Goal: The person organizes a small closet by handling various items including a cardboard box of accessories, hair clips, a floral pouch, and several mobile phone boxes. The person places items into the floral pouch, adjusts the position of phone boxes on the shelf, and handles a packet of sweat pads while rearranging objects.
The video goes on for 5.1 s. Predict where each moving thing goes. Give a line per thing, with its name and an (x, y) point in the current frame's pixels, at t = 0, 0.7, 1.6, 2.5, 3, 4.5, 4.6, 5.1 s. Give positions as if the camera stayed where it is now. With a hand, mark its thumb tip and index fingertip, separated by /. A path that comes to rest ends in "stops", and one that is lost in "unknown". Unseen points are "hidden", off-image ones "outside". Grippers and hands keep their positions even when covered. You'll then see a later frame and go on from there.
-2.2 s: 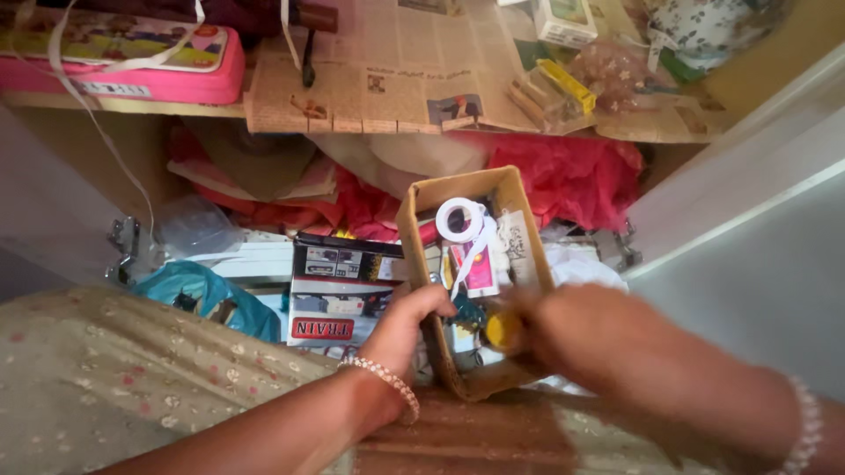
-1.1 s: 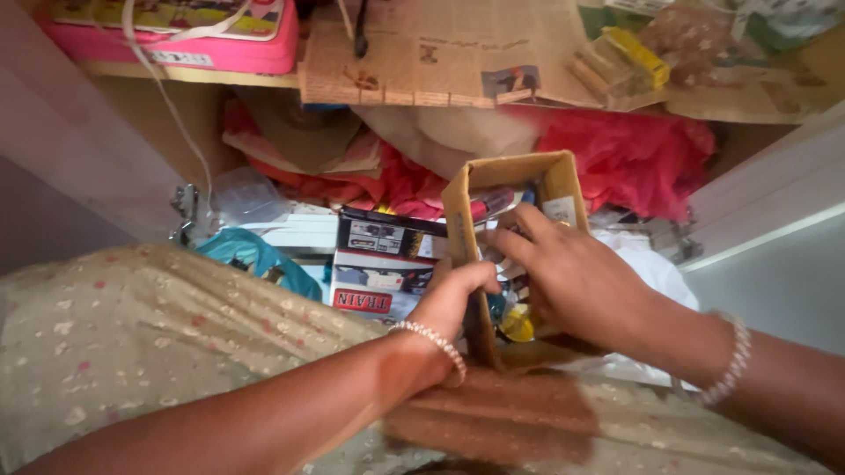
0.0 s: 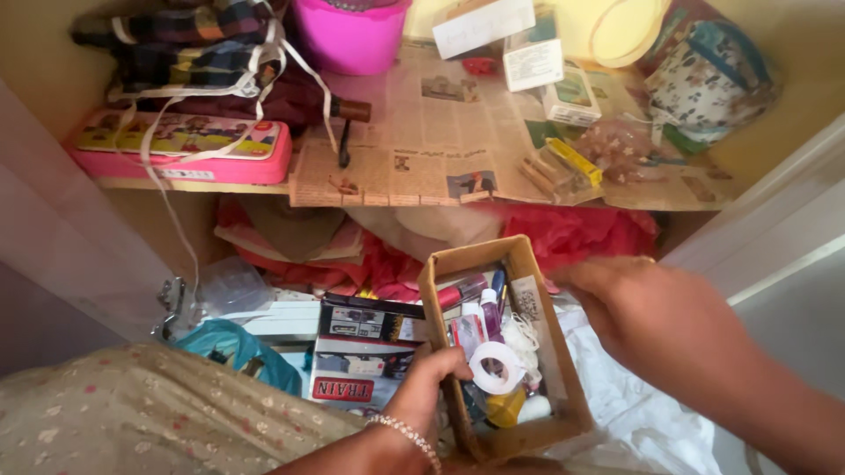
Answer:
small open cardboard box: (504, 346) (509, 365) (509, 360) (509, 362) (488, 350) (494, 331) (495, 334) (479, 348)
lip gloss tube with pink cap: (459, 292) (501, 317) (534, 325) (471, 309) (471, 309) hidden hidden hidden
left hand: (465, 360)/(465, 352) (471, 377)/(470, 361) (463, 365)/(478, 370) (466, 373)/(476, 380) (461, 370)/(480, 371) (462, 371)/(462, 356) (463, 375)/(461, 344) (454, 382)/(460, 377)
right hand: (577, 298)/(558, 275) (519, 334)/(504, 310) (547, 314)/(508, 304) (622, 260)/(577, 237) (540, 421)/(503, 431) (598, 375)/(553, 360) (605, 385)/(559, 373) (580, 393)/(523, 351)

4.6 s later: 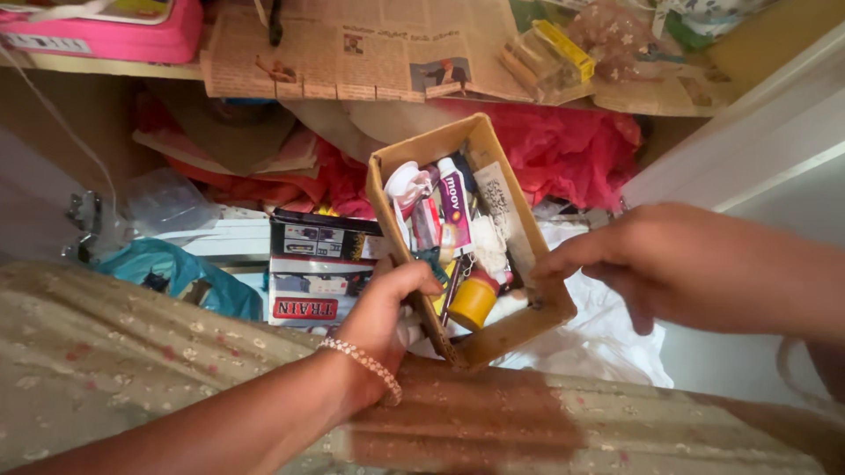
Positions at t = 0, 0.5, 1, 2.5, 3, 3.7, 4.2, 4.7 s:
small open cardboard box: (469, 240) (451, 256) (436, 259) (462, 270) (466, 271) stops
yellow jar with red lid: (473, 300) (473, 300) (463, 315) (462, 201) stops
left hand: (431, 284)/(431, 252) (422, 292)/(430, 287) (431, 293)/(444, 291) (455, 296)/(456, 292) (434, 296)/(437, 298) (438, 287)/(441, 290) (441, 290)/(448, 290) (443, 294)/(461, 280)
right hand: (586, 290)/(536, 280) (557, 300)/(498, 259) (475, 316)/(474, 290) (489, 314)/(497, 306) (537, 263)/(519, 263) (522, 226)/(492, 245) (500, 239)/(481, 257) (499, 232)/(486, 253)

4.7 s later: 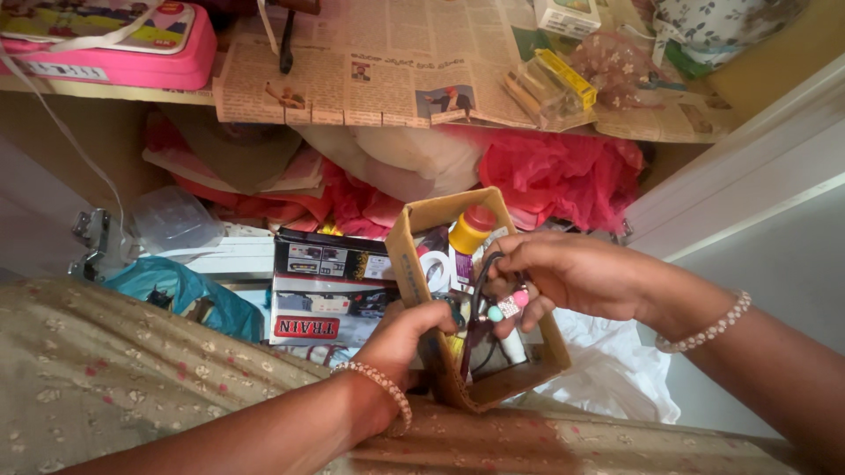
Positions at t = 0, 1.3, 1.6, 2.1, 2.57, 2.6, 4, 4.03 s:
small open cardboard box: (475, 298) (476, 284) (480, 286) (486, 279) (461, 270) (460, 270) (449, 259) (449, 259)
black hair tie with beads: (500, 296) hidden (495, 338) (462, 295) stops
yellow carton and clear stick packet: (549, 88) (549, 88) (549, 88) (549, 88) (549, 88) (549, 88) (485, 106) (470, 138)
left hand: (449, 317)/(466, 303) (448, 317)/(441, 307) (447, 318)/(444, 313) (445, 316)/(442, 299) (434, 292)/(429, 277) (434, 290)/(424, 274) (431, 277)/(436, 280) (430, 278)/(437, 279)
right hand: (505, 257)/(492, 277) (508, 381)/(470, 376) (512, 322)/(476, 306) (550, 276)/(518, 242) (508, 263)/(488, 180) (509, 252)/(495, 173) (483, 150)/(494, 91) (474, 180)/(480, 119)

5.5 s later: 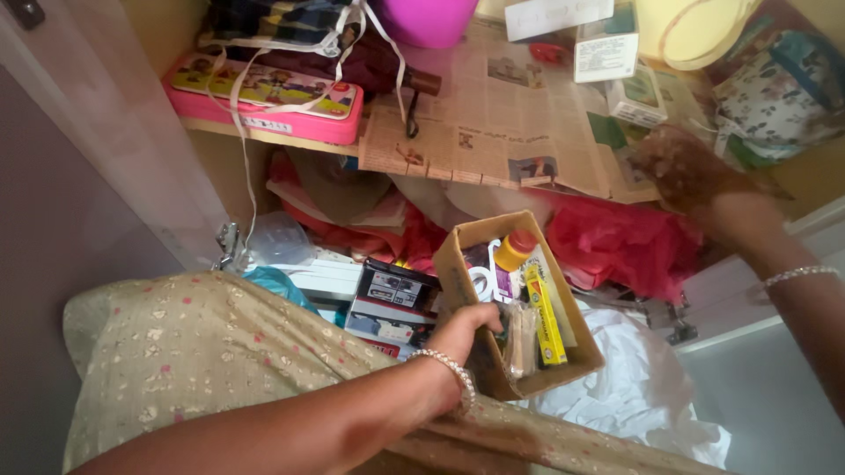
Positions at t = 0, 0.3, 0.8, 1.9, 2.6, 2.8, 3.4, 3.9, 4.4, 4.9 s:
pink floral headband: (671, 156) (685, 149) (617, 167) (518, 265) (517, 261) (516, 266) stops
left hand: (496, 320)/(498, 312) (495, 320)/(495, 311) (499, 313)/(503, 319) (521, 325)/(522, 312) (509, 326)/(502, 312) (506, 325)/(505, 323) (502, 316)/(501, 318) (500, 321)/(502, 310) (499, 321)/(496, 304) (506, 323)/(509, 313)
right hand: (661, 182)/(647, 158) (704, 171)/(714, 160) (677, 208)/(663, 192) (523, 312)/(515, 263) (528, 340)/(519, 289) (529, 373)/(523, 321) (601, 258)/(589, 252) (576, 270)/(571, 257) (573, 270)/(574, 254) (559, 287)/(556, 268)

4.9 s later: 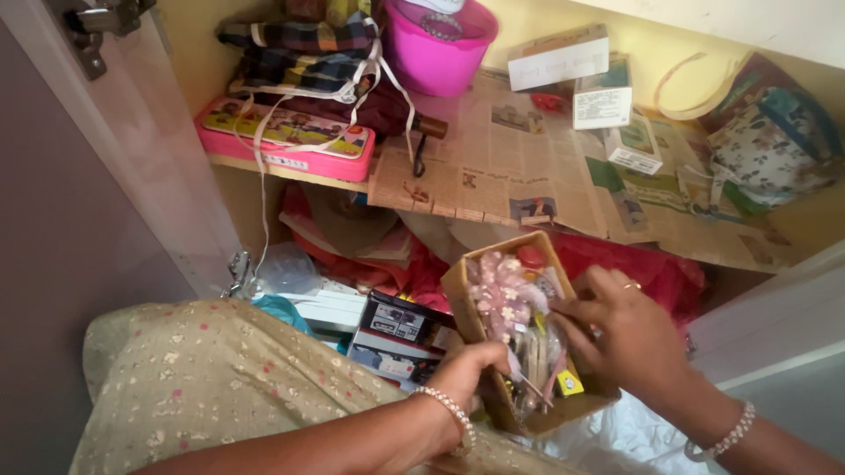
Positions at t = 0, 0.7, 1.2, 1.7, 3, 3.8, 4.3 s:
small open cardboard box: (527, 334) (536, 325) (537, 331) (546, 352) (540, 368) (501, 308) (463, 275)
pink floral headband: (515, 306) (521, 305) (530, 305) (551, 310) (539, 334) (480, 92) (480, 92)
left hand: (507, 358)/(511, 349) (502, 350)/(506, 354) (503, 355)/(501, 356) (517, 362)/(507, 339) (516, 374)/(514, 351) (464, 306)/(476, 315) (427, 255)/(440, 271)
right hand: (558, 323)/(555, 305) (571, 309)/(556, 272) (571, 319)/(566, 300) (574, 313)/(560, 280) (544, 347)/(530, 299) (550, 329)/(524, 310) (520, 319)/(491, 310)

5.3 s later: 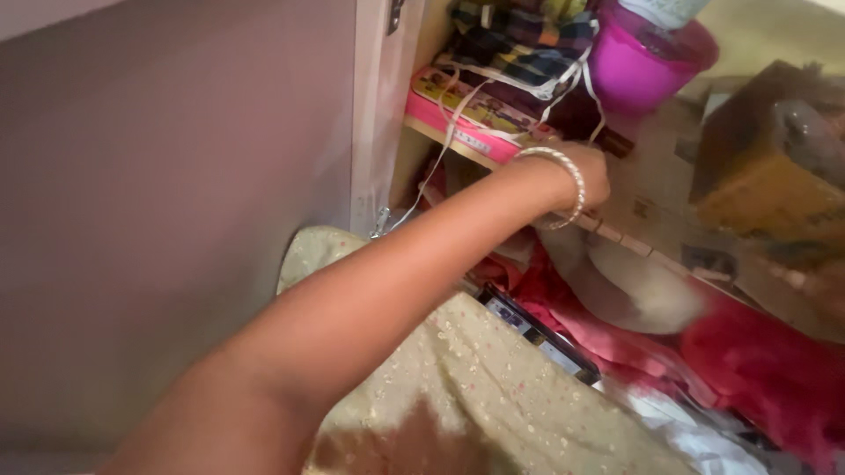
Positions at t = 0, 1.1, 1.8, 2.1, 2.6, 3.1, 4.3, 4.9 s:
small open cardboard box: (772, 165) (700, 179) (664, 161) (653, 162) (647, 131) stops
folded maroon umbrella: (561, 116) (546, 111) (553, 109) (549, 104) (594, 89) stops
left hand: (595, 189)/(587, 187) (647, 137)/(671, 113) (678, 110)/(678, 86) (676, 124)/(665, 61) (727, 223)/(769, 189) (722, 257)/(746, 253) (777, 294)/(790, 218) (730, 362)/(753, 331)
right hand: (713, 257)/(668, 250) (760, 201)/(731, 193) (686, 148)/(649, 146) (682, 141)/(648, 148) (808, 234)/outside outside outside (834, 470)/(830, 431)

